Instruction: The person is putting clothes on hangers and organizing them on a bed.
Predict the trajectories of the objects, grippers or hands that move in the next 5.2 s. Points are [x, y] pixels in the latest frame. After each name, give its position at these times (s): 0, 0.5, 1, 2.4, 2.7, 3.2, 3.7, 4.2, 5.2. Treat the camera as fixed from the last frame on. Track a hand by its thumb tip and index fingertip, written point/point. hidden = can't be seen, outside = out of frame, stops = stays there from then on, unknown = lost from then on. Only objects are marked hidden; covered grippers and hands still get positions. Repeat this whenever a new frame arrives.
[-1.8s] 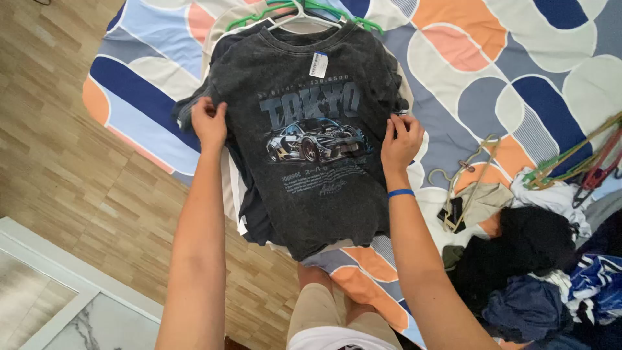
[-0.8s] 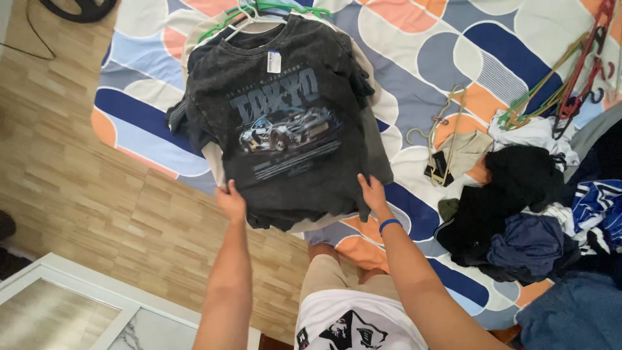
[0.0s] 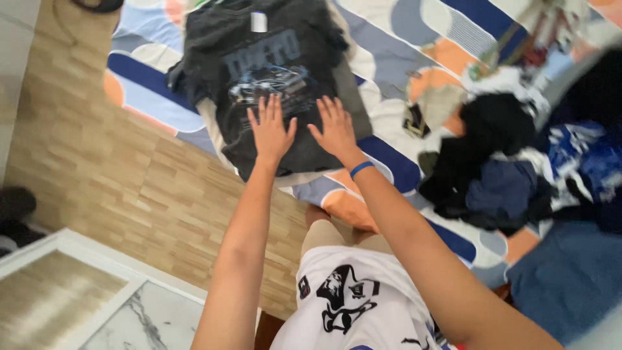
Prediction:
slate blue garment: [503, 189] [503, 189] [503, 189] [503, 189] [503, 189] [503, 189] [504, 149] [450, 157] [429, 162]
black garment: [539, 204] [539, 204] [539, 204] [539, 204] [545, 184] [502, 180] [538, 193] [518, 224] [524, 207]
blue basketball jersey with stars: [583, 156] [583, 156] [583, 156] [583, 156] [583, 156] [583, 156] [583, 156] [583, 156] [586, 136]
left hand: [294, 119]/[275, 95] [355, 132]/[351, 105] [431, 154]/[440, 128] [429, 128]/[441, 108] [432, 129]/[443, 109] [428, 135]/[441, 121] [469, 171]/[490, 132] [400, 121]/[402, 109] [395, 149]/[389, 153]
right hand: [310, 126]/[320, 99] [361, 128]/[380, 104] [450, 160]/[474, 145] [499, 131]/[505, 131] [499, 145]/[518, 146] [472, 165]/[483, 173] [504, 192]/[517, 194] [521, 231]/[528, 243] [530, 133]/[569, 142]

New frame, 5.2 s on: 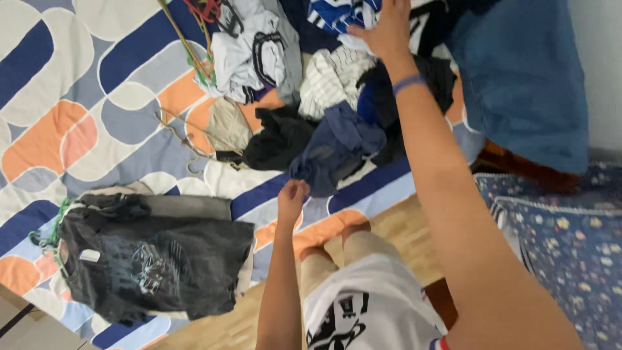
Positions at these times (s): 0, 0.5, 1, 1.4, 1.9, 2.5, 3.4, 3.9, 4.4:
slate blue garment: [335, 148] [333, 160] [317, 173] [326, 167] stops
blue basketball jersey with stars: [348, 15] [356, 25] [349, 85] stops
red plastic hanger: [206, 12] [206, 12] [206, 12] [206, 12] [215, 32] [224, 54] [290, 148] [360, 115] [378, 121]
white shirt with purple collar: [250, 60] [250, 60] [250, 60] [250, 60] [250, 60] [250, 60] [250, 60] [250, 60] [271, 61]
left hand: [303, 182]/[305, 187] [282, 181]/[286, 184] [309, 175]/[282, 157] [309, 178]/[288, 161] [312, 188]/[299, 170] [292, 203]/[296, 201] [309, 172]/[307, 165] [294, 78]/[271, 66] [304, 98]/[299, 97]
right hand: [350, 26]/outside [350, 71]/[351, 50] [327, 67]/[330, 58] [318, 61]/[326, 40] unknown

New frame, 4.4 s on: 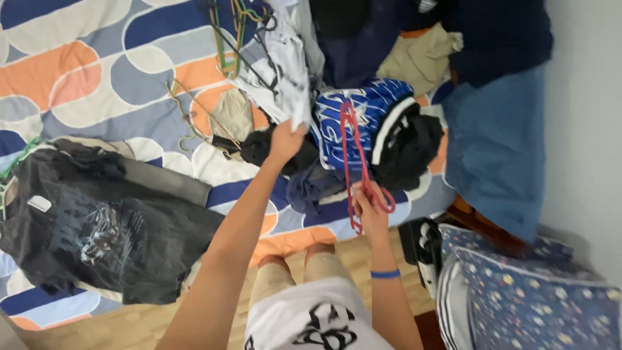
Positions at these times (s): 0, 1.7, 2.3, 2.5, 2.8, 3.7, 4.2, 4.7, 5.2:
red plastic hanger: [360, 170] outside outside outside [73, 237] outside outside [229, 309] outside
white shirt with purple collar: [284, 83] [182, 175] [234, 234] [259, 262] [264, 211] [192, 215] [177, 224] [132, 208] [149, 246]
left hand: [302, 125]/[297, 122] outside [223, 268]/[180, 261] [221, 341]/[194, 336] [233, 288]/[192, 268] [50, 285]/[78, 265] outside/[35, 298] [68, 304]/outside outside
right hand: [357, 192]/[355, 189] [433, 227]/[482, 167] outside outside [101, 300]/[203, 233] [349, 285]/[324, 262] [277, 289]/[257, 271] [265, 280]/[240, 253] [256, 329]/[227, 301]

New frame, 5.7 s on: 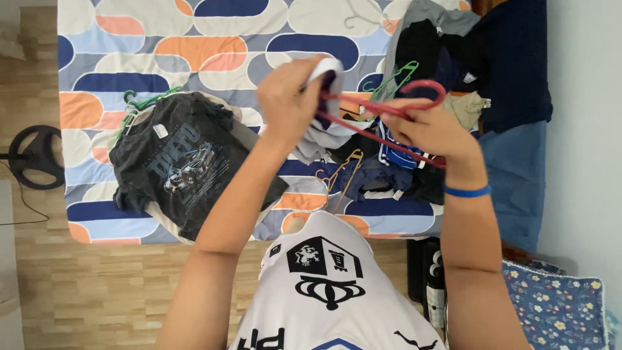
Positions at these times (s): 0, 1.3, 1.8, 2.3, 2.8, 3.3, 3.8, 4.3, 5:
red plastic hanger: [384, 112] [452, 87] [377, 113] [371, 106] [349, 100] [379, 96] [404, 92] [387, 85] [369, 57]
white shirt with purple collar: [321, 107] [398, 54] [300, 86] [302, 74] [319, 73] [305, 107] [318, 104] [303, 95] [320, 93]
left hand: [321, 72]/[323, 58] [354, 113]/[349, 86] [269, 38]/[267, 21] [266, 38]/[271, 23] [305, 45]/[320, 36] [377, 68]/[389, 23] [255, 102]/[233, 108] [262, 116]/[253, 117] [315, 61]/[311, 57]
right hand: [384, 118]/[375, 112] [438, 67]/[417, 64] [391, 126]/[374, 112] [385, 115]/[368, 100] [350, 107]/[338, 106] [342, 126]/[333, 107] [370, 111]/[361, 97] [368, 89]/[359, 91] [360, 67]/[355, 69]

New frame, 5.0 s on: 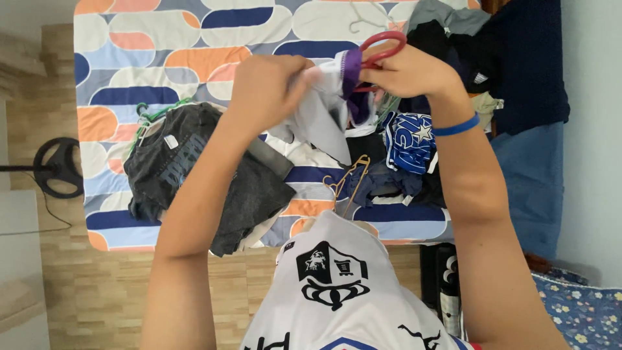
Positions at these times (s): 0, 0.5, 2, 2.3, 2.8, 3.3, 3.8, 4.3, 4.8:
red plastic hanger: [369, 66] [376, 40] [250, 81] [250, 90] [290, 117] [281, 123] [295, 146] [278, 111] [291, 82]
white shirt with purple collar: [321, 102] [309, 92] [296, 96] [294, 102] [315, 102] [301, 122] [318, 118] [302, 120] [294, 119]
left hand: [315, 72]/[311, 68] [305, 49]/[287, 46] [223, 106]/[217, 93] [214, 114]/[208, 103] [258, 135]/[249, 131] [243, 141]/[231, 140] [272, 153]/[262, 147] [270, 129]/[256, 129] [248, 120]/[222, 114]
right hand: [360, 77]/[356, 78] [346, 108]/[361, 104] [391, 41]/[403, 30] [392, 27]/[404, 36] [341, 39]/[339, 37] [362, 78]/[349, 57] [338, 84]/[338, 69] [313, 102]/[297, 52] [338, 85]/[334, 72]

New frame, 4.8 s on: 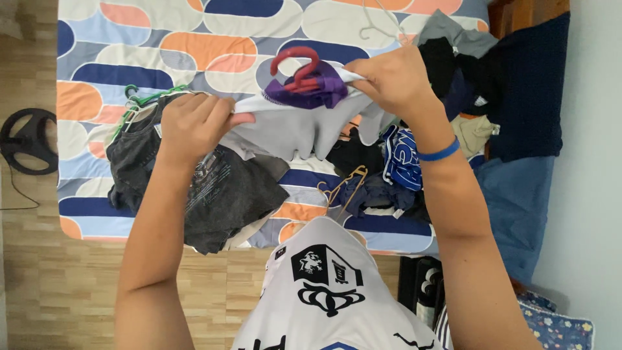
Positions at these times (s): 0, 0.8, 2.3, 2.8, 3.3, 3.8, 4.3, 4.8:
red plastic hanger: [301, 78] [335, 63] [317, 40] [333, 38] [264, 93] [117, 191] [68, 143] [66, 153]
white shirt with purple collar: [301, 117] [319, 105] [326, 92] [322, 95] [278, 127] [167, 247] [132, 208] [100, 199]
left hand: [254, 114]/[228, 107] [233, 113]/[221, 108] [274, 69]/[251, 67] [246, 88]/[210, 76] [188, 156]/[158, 157] [82, 296]/[51, 312] [46, 195]/[42, 204] [89, 163]/[98, 173]
right hand: [349, 84]/[346, 71] [392, 70]/[402, 61] [392, 67]/[400, 56] [407, 64]/[411, 57] [357, 99]/[370, 86] [217, 155]/[226, 137] [113, 132]/[127, 132] [110, 169]/[120, 165]

